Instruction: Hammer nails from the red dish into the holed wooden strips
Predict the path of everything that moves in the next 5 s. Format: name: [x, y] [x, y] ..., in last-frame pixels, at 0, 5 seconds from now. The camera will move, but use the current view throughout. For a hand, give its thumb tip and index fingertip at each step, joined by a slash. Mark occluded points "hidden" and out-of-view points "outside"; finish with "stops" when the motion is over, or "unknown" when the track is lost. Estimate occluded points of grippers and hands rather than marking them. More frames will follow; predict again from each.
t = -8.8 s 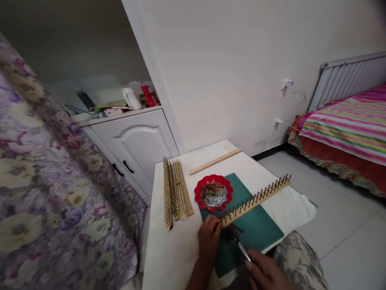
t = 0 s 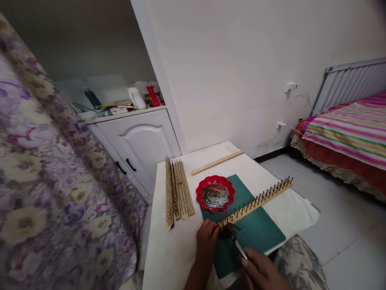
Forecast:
left hand: [218, 226]/[220, 232] [204, 208]/[207, 209]
right hand: [239, 258]/[243, 273] [231, 254]/[233, 267]

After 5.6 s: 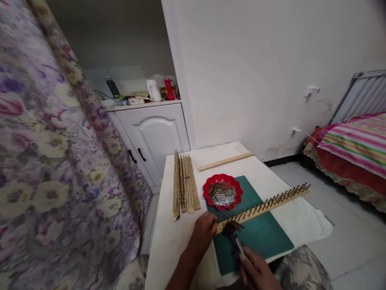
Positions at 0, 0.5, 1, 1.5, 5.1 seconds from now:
claw hammer with metal shaft: [237, 241] [237, 241] [237, 240] [236, 229] hidden
left hand: [214, 225]/[218, 226] [216, 223]/[221, 225] [223, 222]/[225, 215] [222, 222]/[223, 225] [221, 184]/[222, 184]
right hand: [239, 251]/[240, 267] [238, 252]/[238, 266] [237, 252]/[240, 267] [237, 241]/[241, 255] unknown

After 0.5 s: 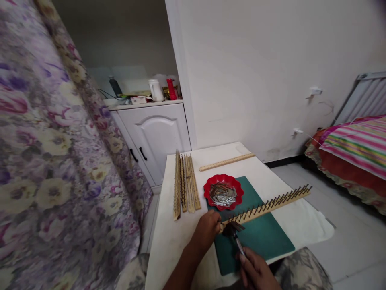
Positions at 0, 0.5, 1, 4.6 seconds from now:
claw hammer with metal shaft: [238, 242] [237, 241] [237, 229] hidden
left hand: [217, 223]/[221, 225] [223, 222]/[225, 216] [223, 223]/[223, 225] [222, 184]/[223, 184]
right hand: [238, 253]/[238, 267] [237, 252]/[240, 268] [238, 241]/[242, 255] unknown

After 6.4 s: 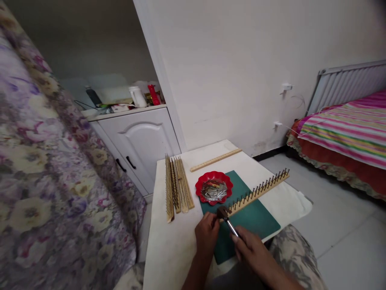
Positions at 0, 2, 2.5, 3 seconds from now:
left hand: [217, 219]/[219, 222] [213, 180]/[214, 183] [214, 180]/[215, 183] [201, 207]/[202, 208]

